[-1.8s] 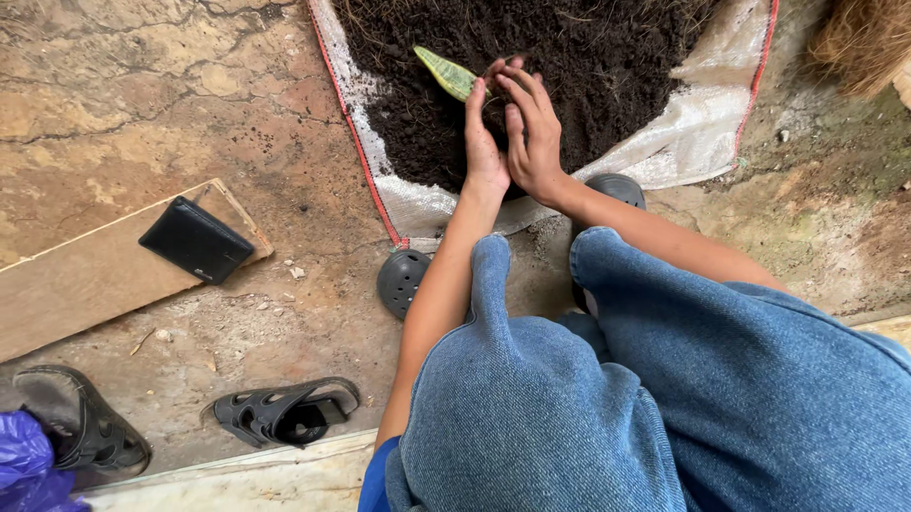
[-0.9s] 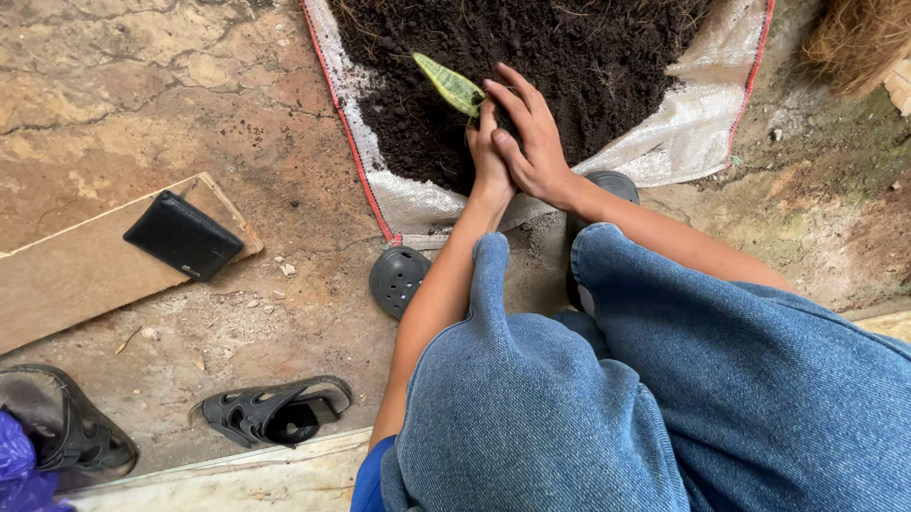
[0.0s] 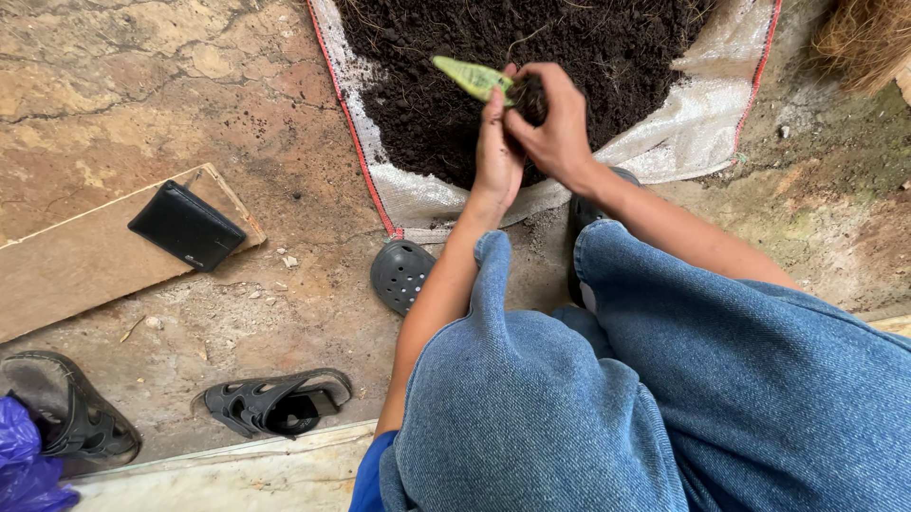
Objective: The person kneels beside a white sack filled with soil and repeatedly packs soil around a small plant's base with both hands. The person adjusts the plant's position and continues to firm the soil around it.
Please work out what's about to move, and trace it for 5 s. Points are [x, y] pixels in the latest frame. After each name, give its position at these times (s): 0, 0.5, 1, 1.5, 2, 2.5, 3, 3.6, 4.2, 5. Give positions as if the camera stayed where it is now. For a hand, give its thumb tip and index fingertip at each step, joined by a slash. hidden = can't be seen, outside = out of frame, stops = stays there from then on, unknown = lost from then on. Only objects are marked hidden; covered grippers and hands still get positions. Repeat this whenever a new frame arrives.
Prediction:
small snake plant with soil root ball: [498, 88] [464, 106] [459, 100] [463, 117] [466, 121] [456, 122] [447, 125] [444, 123] [440, 123] [431, 121]
left hand: [492, 96]/[513, 71] [475, 101]/[503, 91] [471, 105]/[499, 86] [468, 88]/[473, 81] [470, 94]/[475, 85] [454, 93]/[462, 84] [442, 96]/[451, 87] [438, 96]/[446, 89] [432, 96]/[440, 90] [420, 95]/[430, 88]
right hand: [508, 109]/[520, 76] [492, 140]/[487, 96] [483, 173]/[489, 96] [531, 130]/[586, 64] [492, 192]/[539, 101] [484, 162]/[483, 92] [489, 152]/[485, 91] [513, 167]/[497, 98] [515, 144]/[483, 98] [480, 102]/[472, 55]

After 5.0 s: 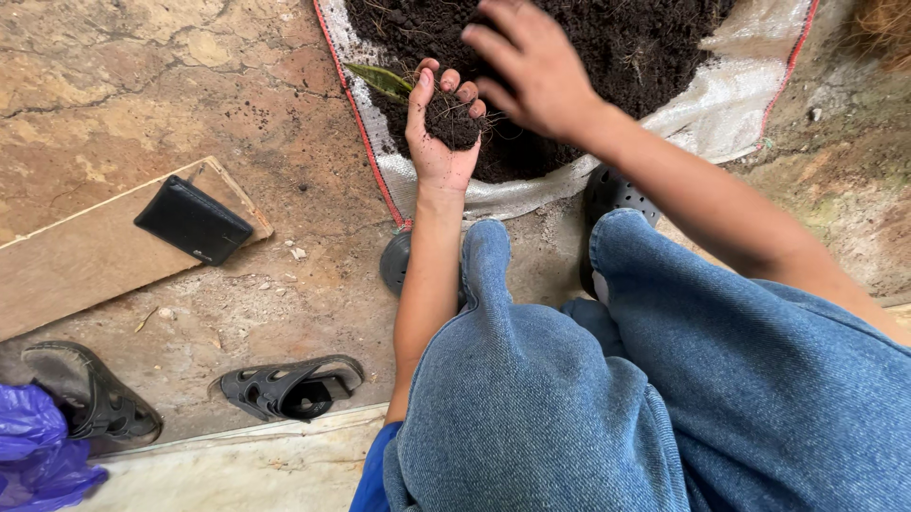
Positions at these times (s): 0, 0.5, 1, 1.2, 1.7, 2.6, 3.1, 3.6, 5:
small snake plant with soil root ball: [433, 105] [450, 109] [471, 90] [474, 90] [473, 90] [468, 86] [461, 81] [471, 86] [474, 81]
left hand: [421, 78]/[431, 70] [447, 81]/[456, 77] [505, 82]/[507, 70] [509, 83]/[511, 69] [509, 84]/[512, 69] [484, 76]/[505, 77] [462, 72]/[503, 60] [492, 91]/[508, 68] [459, 63]/[486, 48]
right hand: [485, 84]/[476, 33] [523, 78]/[540, 37] [561, 73]/[560, 68] [547, 86]/[558, 51] [575, 41]/[570, 55] [553, 38]/[533, 77] [530, 63]/[506, 63] [482, 129]/[497, 51] [518, 111]/[520, 72]

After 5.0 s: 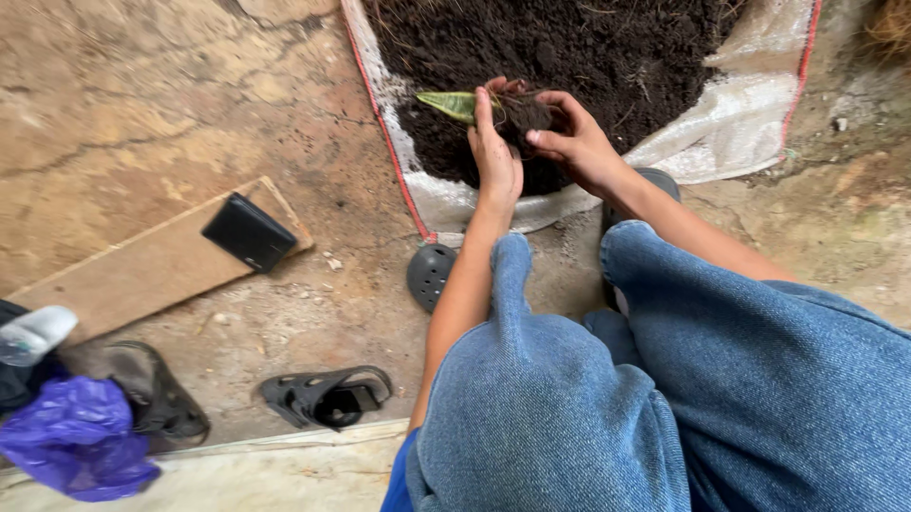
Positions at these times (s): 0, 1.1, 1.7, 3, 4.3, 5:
small snake plant with soil root ball: [492, 110] [485, 108] [491, 114] [476, 119] [518, 113] [514, 110]
left hand: [479, 94]/[503, 80] [482, 108]/[514, 102] [501, 122]/[523, 101] [484, 104]/[502, 111] [524, 118]/[537, 90] [520, 106]/[523, 85]
right hand: [534, 135]/[536, 100] [525, 163]/[521, 111] [529, 147]/[518, 114] [531, 155]/[520, 132] [526, 147]/[524, 106] [516, 162]/[510, 129]

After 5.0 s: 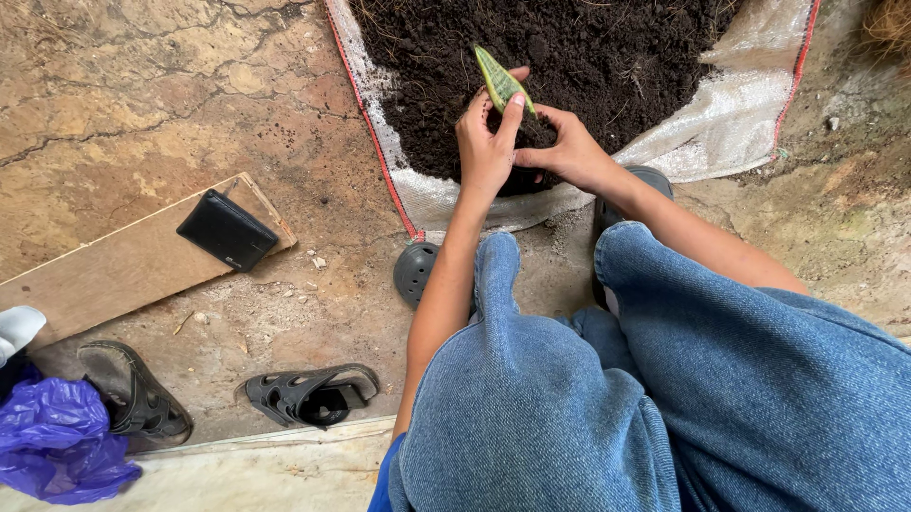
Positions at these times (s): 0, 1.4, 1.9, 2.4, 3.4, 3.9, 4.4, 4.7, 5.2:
small snake plant with soil root ball: [512, 100] [537, 94] [493, 123] [472, 125] [486, 113] [479, 112] [472, 114] stops
left hand: [519, 96]/[522, 74] [508, 121]/[506, 79] [475, 114]/[512, 109] [456, 122]/[485, 110] [482, 119]/[509, 115] [483, 123]/[500, 133] [473, 120]/[487, 147] [447, 120]/[492, 128] [444, 114]/[478, 90]
right hand: [513, 155]/[507, 120] [523, 125]/[512, 101] [510, 160]/[515, 119] [493, 157]/[487, 119] [513, 151]/[507, 133] [515, 144]/[523, 122] [516, 82]/[513, 56] [505, 115]/[489, 76] [527, 158]/[523, 117]

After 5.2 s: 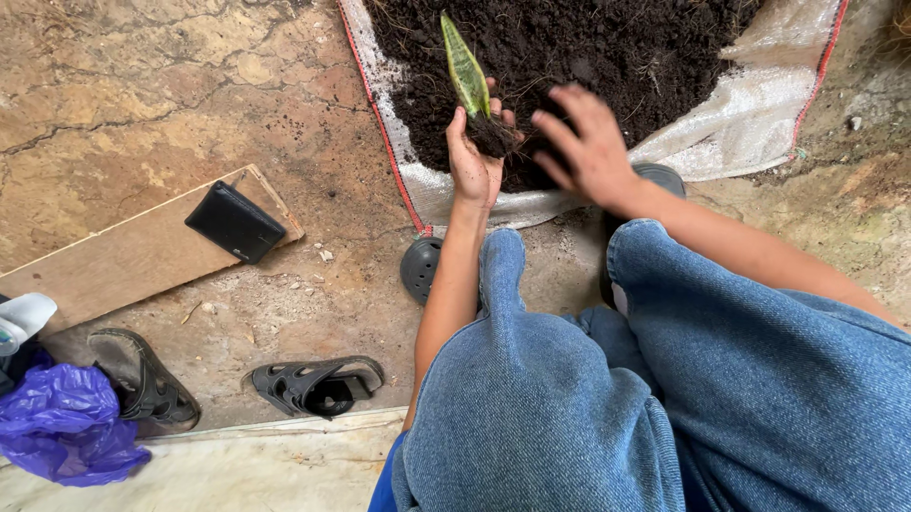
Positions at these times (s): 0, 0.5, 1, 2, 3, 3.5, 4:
small snake plant with soil root ball: [480, 110] [478, 114] [492, 106] [514, 85] [501, 107] [494, 114] [503, 122]
left hand: [454, 108]/[488, 83] [444, 110]/[487, 109] [459, 96]/[500, 93] [494, 79]/[527, 86] [480, 96]/[516, 107] [468, 100]/[506, 115] [476, 101]/[513, 126]
right hand: [537, 154]/[535, 112] [533, 146]/[524, 117] [590, 119]/[573, 93] [545, 135]/[537, 110] [520, 140]/[520, 110] [522, 152]/[512, 126] [560, 159]/[572, 98]

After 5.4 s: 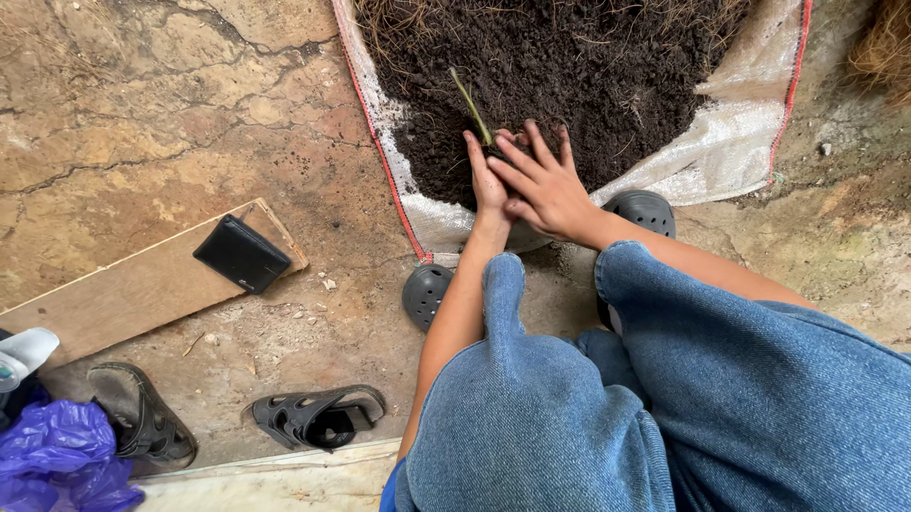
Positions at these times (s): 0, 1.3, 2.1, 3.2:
small snake plant with soil root ball: [490, 142] [586, 122] [554, 106] [506, 152]
left hand: [465, 133]/[507, 133] [533, 153]/[523, 121] [534, 141]/[522, 109] [492, 150]/[523, 150]
right hand: [507, 197]/[497, 152] [551, 130]/[557, 117] [541, 141]/[551, 108] [523, 189]/[529, 163]

